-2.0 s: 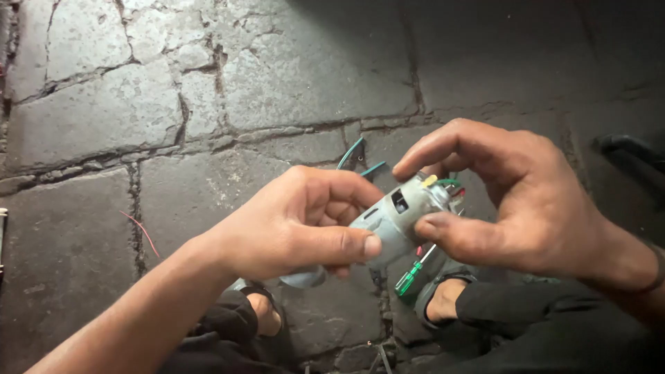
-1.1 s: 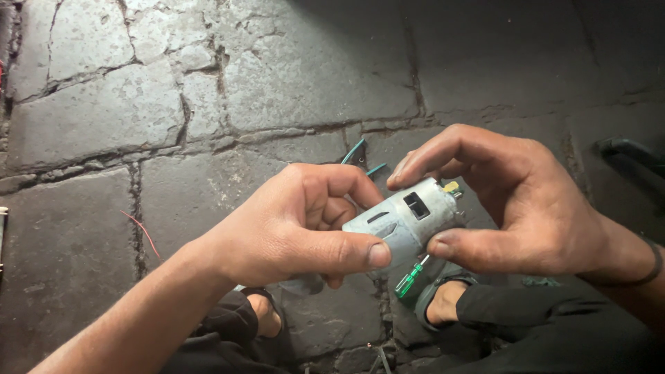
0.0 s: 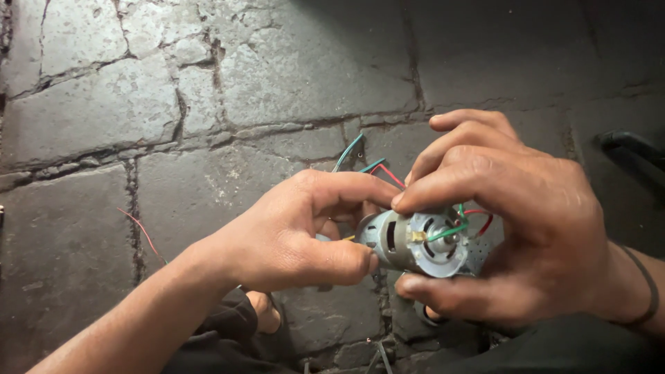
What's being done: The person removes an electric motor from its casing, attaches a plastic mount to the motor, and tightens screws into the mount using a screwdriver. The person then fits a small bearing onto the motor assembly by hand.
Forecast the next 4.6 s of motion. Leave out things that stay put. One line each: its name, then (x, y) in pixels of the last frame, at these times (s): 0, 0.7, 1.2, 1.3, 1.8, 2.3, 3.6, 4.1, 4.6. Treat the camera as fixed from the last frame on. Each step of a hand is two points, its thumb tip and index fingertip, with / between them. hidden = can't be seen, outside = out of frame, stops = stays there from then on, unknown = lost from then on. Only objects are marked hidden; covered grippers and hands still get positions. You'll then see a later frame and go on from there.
silver electric motor with wires: (414, 241) (408, 239) (395, 199) (396, 198) (398, 197) (392, 193) (374, 201) (367, 216) (361, 234)
grey metal sleeve ring: hidden hidden (315, 218) (319, 227) (317, 225) (295, 180) (326, 202) (338, 213) (341, 234)
left hand: (361, 265)/(405, 212) (358, 257)/(402, 209) (381, 232)/(376, 175) (379, 232)/(388, 171) (370, 207)/(393, 181) (290, 109)/(312, 117) (330, 152)/(345, 145) (336, 160)/(349, 186) (348, 168)/(347, 199)
right hand: (407, 291)/(407, 204) (398, 282)/(408, 209) (398, 235)/(389, 170) (398, 234)/(392, 172) (389, 228)/(389, 163) (386, 222)/(389, 169) (376, 235)/(374, 166) (366, 244)/(368, 191) (365, 250)/(359, 203)

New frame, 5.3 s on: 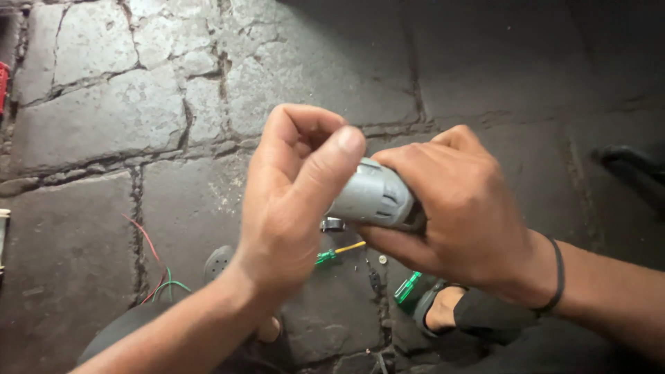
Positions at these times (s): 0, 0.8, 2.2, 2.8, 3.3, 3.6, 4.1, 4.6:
silver electric motor with wires: (382, 197) (386, 239) (391, 199) (401, 224) (372, 241) (373, 229) (373, 252) (364, 212)
grey metal sleeve ring: (355, 191) (355, 223) (376, 195) (395, 220) (379, 238) (380, 228) (380, 249) (371, 207)
left hand: (339, 144)/(339, 140) (392, 251)/(414, 160) (388, 252)/(388, 178) (402, 265)/(390, 199) (406, 252)/(367, 227) (424, 258)/(376, 212) (423, 281)/(371, 225) (396, 233)/(367, 193)
right hand: (358, 229)/(367, 170) (370, 274)/(377, 216) (368, 230)/(406, 173) (406, 289)/(400, 261) (390, 277)/(404, 256) (388, 271)/(391, 246) (392, 270)/(400, 242) (366, 236)/(390, 220)

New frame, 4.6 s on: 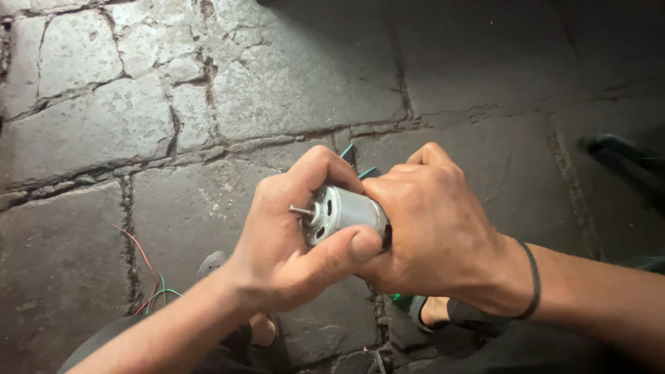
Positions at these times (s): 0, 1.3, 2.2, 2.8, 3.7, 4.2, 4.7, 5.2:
silver electric motor with wires: (348, 219) (358, 200) (357, 241) (345, 212) (349, 204) (341, 224) (335, 222) (336, 205)
grey metal sleeve ring: (354, 214) (374, 208) (385, 250) (368, 215) (362, 200) (353, 220) (346, 218) (347, 203)
left hand: (376, 240)/(350, 201) (419, 245)/(396, 160) (410, 314)/(400, 261) (401, 238)/(393, 205) (362, 223)/(354, 164) (369, 243)/(348, 202) (375, 220)/(344, 211) (374, 220)/(339, 176)
right hand: (353, 242)/(375, 226) (353, 242)/(363, 222) (363, 305)/(347, 253) (344, 257)/(338, 238) (337, 249)/(350, 223) (334, 274)/(346, 248) (347, 260)/(348, 243) (347, 232)/(344, 209)

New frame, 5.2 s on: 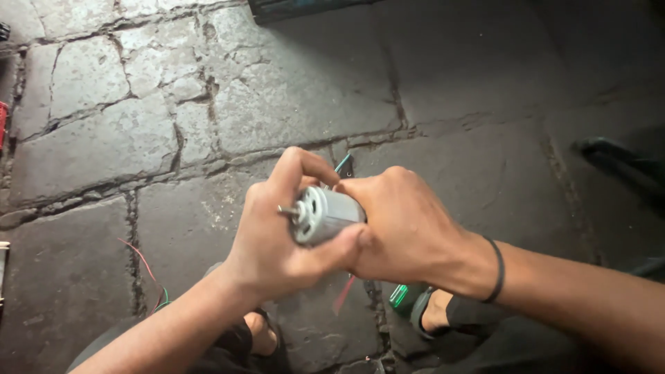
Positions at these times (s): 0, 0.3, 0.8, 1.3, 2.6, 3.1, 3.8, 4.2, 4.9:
silver electric motor with wires: (327, 215) (329, 214) (337, 235) (336, 222) (363, 197) (430, 235) (405, 277) (406, 274) (439, 160)
grey metal sleeve ring: (338, 213) (342, 213) (349, 239) (350, 234) (365, 201) (437, 236) (398, 279) (399, 275) (436, 144)
black plastic motor casing with white label: hidden hidden hidden hidden (322, 223) (322, 223) (322, 223) (322, 210) (281, 142)
left hand: (362, 228)/(329, 187) (357, 238)/(335, 189) (368, 255)/(338, 237) (365, 220)/(337, 216) (304, 160)/(323, 170) (309, 196)/(293, 191) (332, 226)/(309, 208) (328, 216)/(314, 203) (263, 122)/(272, 130)
right hand: (340, 241)/(337, 219) (337, 265)/(334, 228) (334, 307)/(334, 295) (331, 276)/(325, 259) (348, 246)/(350, 228) (409, 272)/(424, 230) (436, 295)/(426, 264) (433, 297)/(428, 264) (449, 146)/(409, 194)

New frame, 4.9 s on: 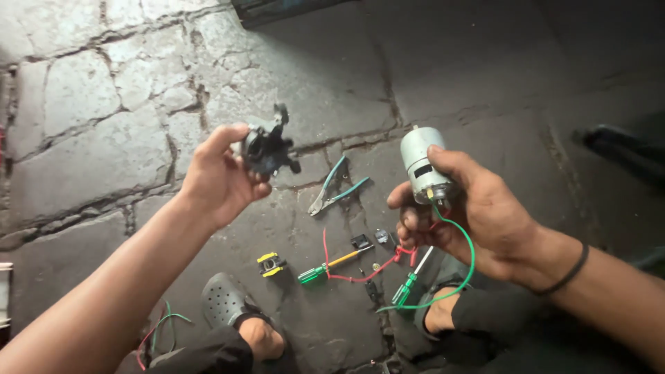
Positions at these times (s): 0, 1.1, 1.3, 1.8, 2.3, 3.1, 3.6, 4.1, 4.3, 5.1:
silver electric motor with wires: (427, 165) (453, 149) (449, 157) (462, 154) (459, 152) (435, 172) (438, 160) stops
grey metal sleeve ring: (423, 149) (463, 138) (458, 147) (473, 142) (471, 139) (441, 167) (449, 150) (441, 142) stops
black plastic motor casing with white label: (264, 148) (299, 215) (300, 214) (302, 217) (288, 235) (327, 212) (332, 216) (336, 204) (331, 197) (333, 218)
left hand: (241, 129)/(252, 136) (249, 201)/(296, 203) (258, 197)/(301, 209) (264, 186)/(306, 206) (279, 182)/(327, 197) (294, 181)/(328, 206) (297, 184)/(327, 212) (296, 187)/(329, 215) (293, 187)/(331, 214) (294, 188)/(326, 217)
right hand: (437, 150)/(397, 202) (430, 182)/(410, 164) (425, 188)/(404, 165) (441, 181)/(416, 164) (448, 163)/(409, 172) (413, 206)/(399, 172) (421, 191)/(410, 165) (444, 162)/(409, 183) (445, 157)/(410, 181) (451, 156)/(405, 179)

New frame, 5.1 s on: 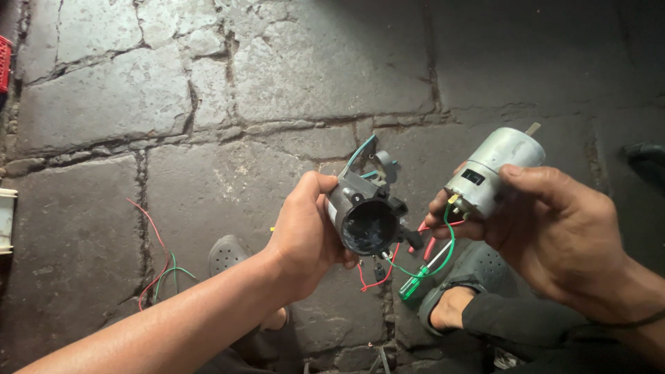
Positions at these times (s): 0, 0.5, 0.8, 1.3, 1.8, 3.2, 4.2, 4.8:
silver electric motor with wires: (495, 171) (501, 165) (512, 157) (510, 160) (504, 165) (495, 169) stops
grey metal sleeve ring: (508, 156) (514, 149) (526, 139) (523, 142) (515, 147) (506, 150) stops
black plastic motor casing with white label: (366, 215) (374, 186) (359, 147) (328, 105) (343, 113) (317, 126) (333, 146) (344, 157)
left hand: (332, 179)/(362, 214) (327, 168)/(365, 182) (310, 147)/(354, 152) (301, 118)/(338, 123) (307, 119)/(353, 135) (302, 150)/(346, 142) (289, 128)/(366, 150) (306, 130)/(367, 162)
right hand: (516, 169)/(457, 187) (520, 164)/(471, 175) (533, 150)/(485, 163) (528, 155)/(484, 160) (524, 139)/(475, 171) (518, 150)/(476, 185) (510, 146)/(467, 187) (509, 148)/(465, 187)

